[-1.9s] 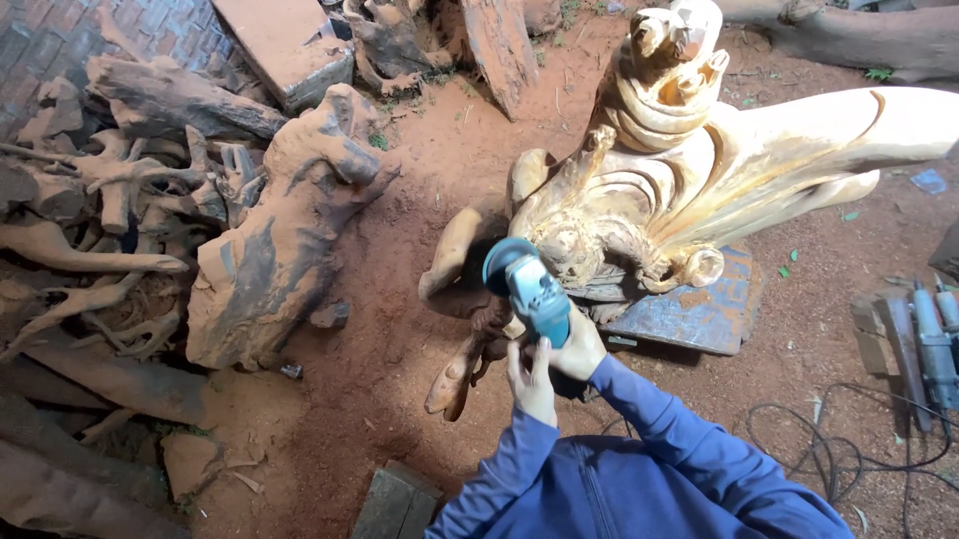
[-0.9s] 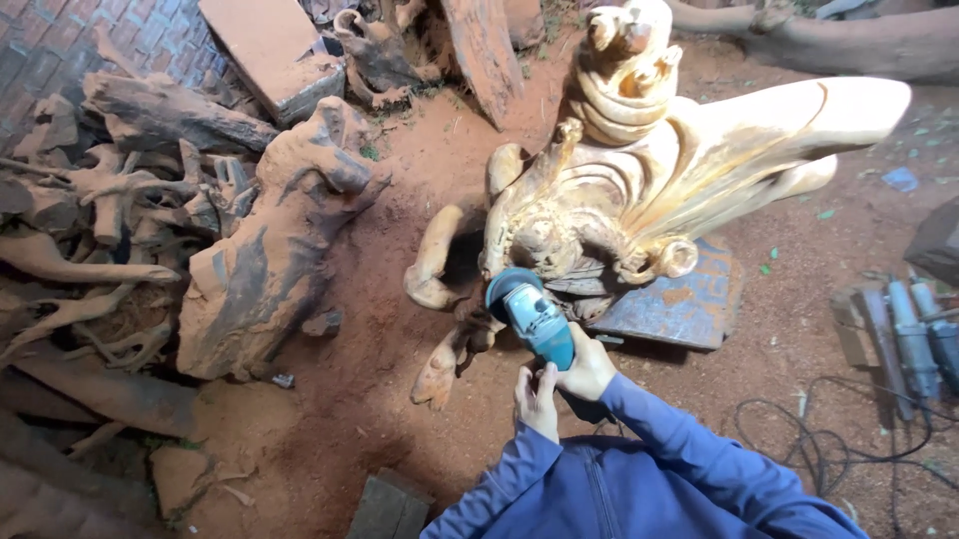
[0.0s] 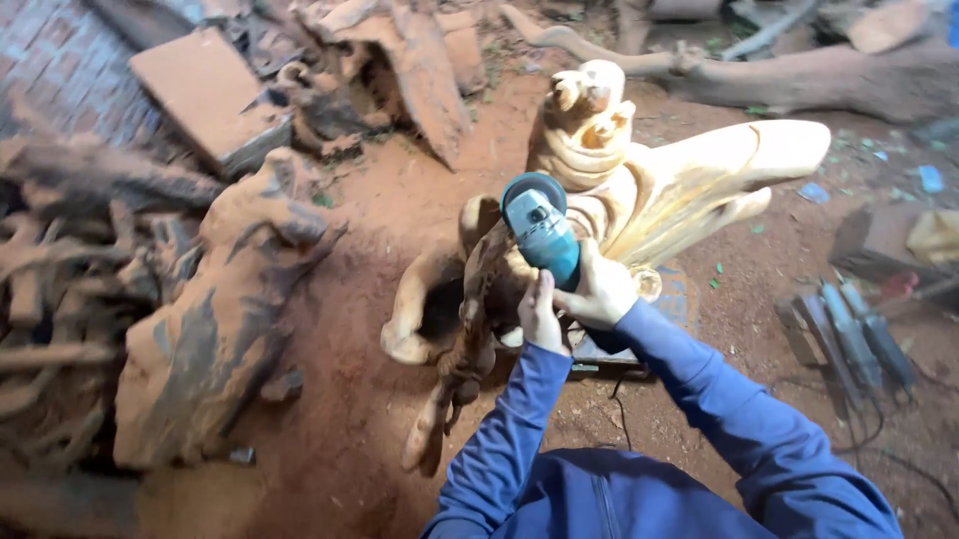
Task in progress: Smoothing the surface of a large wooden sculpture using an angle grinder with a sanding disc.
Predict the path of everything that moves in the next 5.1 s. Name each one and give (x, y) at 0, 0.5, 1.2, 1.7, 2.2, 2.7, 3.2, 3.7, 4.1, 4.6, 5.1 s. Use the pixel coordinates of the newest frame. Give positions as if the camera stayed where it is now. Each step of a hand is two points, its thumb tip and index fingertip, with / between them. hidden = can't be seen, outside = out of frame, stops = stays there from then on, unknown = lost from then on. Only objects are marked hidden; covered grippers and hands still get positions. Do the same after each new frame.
teal angle grinder with sanding disc: (544, 232) (576, 240) (566, 244) (580, 219) (677, 290) (646, 226) (647, 116) (646, 110) (665, 95) (658, 105) (672, 100)
left hand: (547, 266)/(554, 266) (576, 282)/(578, 287) (565, 285)/(559, 287) (595, 251)/(586, 247) (671, 325)/(655, 321) (657, 267)/(636, 262) (650, 163)/(648, 167) (653, 154)/(654, 160) (665, 157)/(658, 167) (672, 169)/(666, 172) (681, 159)/(671, 163)
right hand: (546, 295)/(576, 255) (569, 293)/(604, 266) (554, 292)/(576, 247) (581, 271)/(602, 226) (633, 311)/(664, 276) (633, 272)/(660, 242) (650, 183)/(682, 140) (657, 175)/(688, 134) (658, 161)/(687, 120) (664, 168)/(684, 125) (670, 167)/(685, 121)

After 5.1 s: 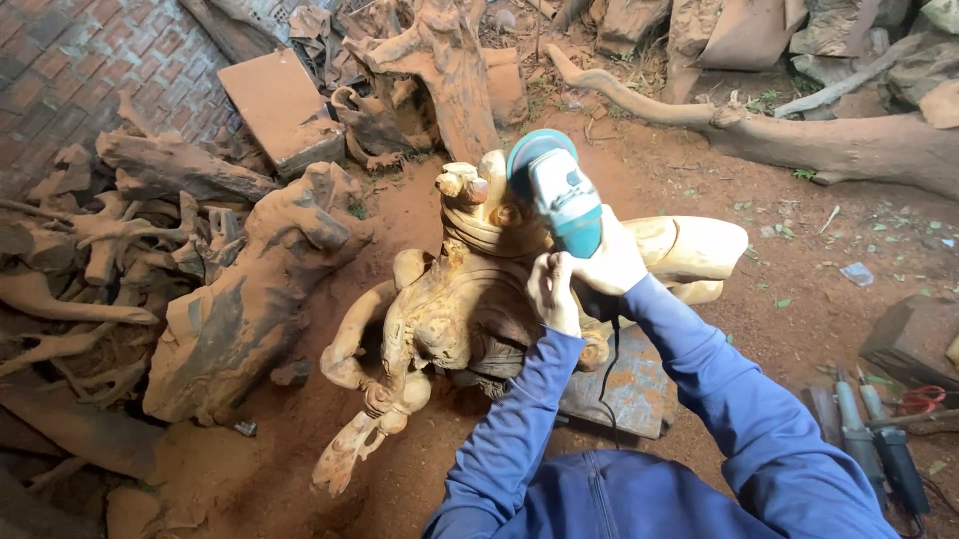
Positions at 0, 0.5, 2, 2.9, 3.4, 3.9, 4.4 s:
teal angle grinder with sanding disc: (565, 196) (579, 195) (541, 290) (659, 408) (628, 346) (623, 325) (620, 310)
left hand: (563, 253)/(563, 253) (589, 268)/(567, 239) (550, 335)/(535, 332) (660, 454)/(648, 435) (647, 382)/(640, 369) (639, 358)/(636, 352) (636, 345)/(633, 335)
right hand: (555, 258)/(582, 215) (561, 235)/(573, 219) (544, 340)/(569, 310) (627, 454)/(667, 436) (630, 388)/(652, 364) (622, 363)/(648, 336) (622, 352)/(652, 322)

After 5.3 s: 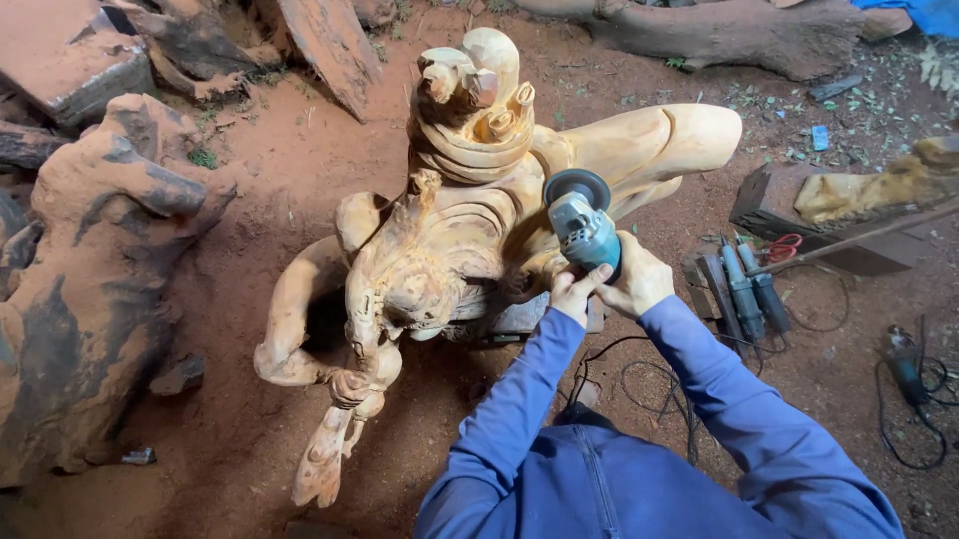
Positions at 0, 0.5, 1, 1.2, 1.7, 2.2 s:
teal angle grinder with sanding disc: (583, 231) (606, 214) (634, 303) (586, 295) (650, 354) (563, 337)
left hand: (611, 261)/(600, 253) (634, 258)/(612, 245) (613, 363)/(608, 349) (583, 342)/(575, 333) (628, 435)/(614, 383) (569, 369)/(573, 358)
right hand: (597, 273)/(616, 237) (609, 264)/(634, 232) (598, 343)/(638, 321) (571, 338)/(603, 313) (613, 390)/(648, 373) (565, 373)/(583, 345)

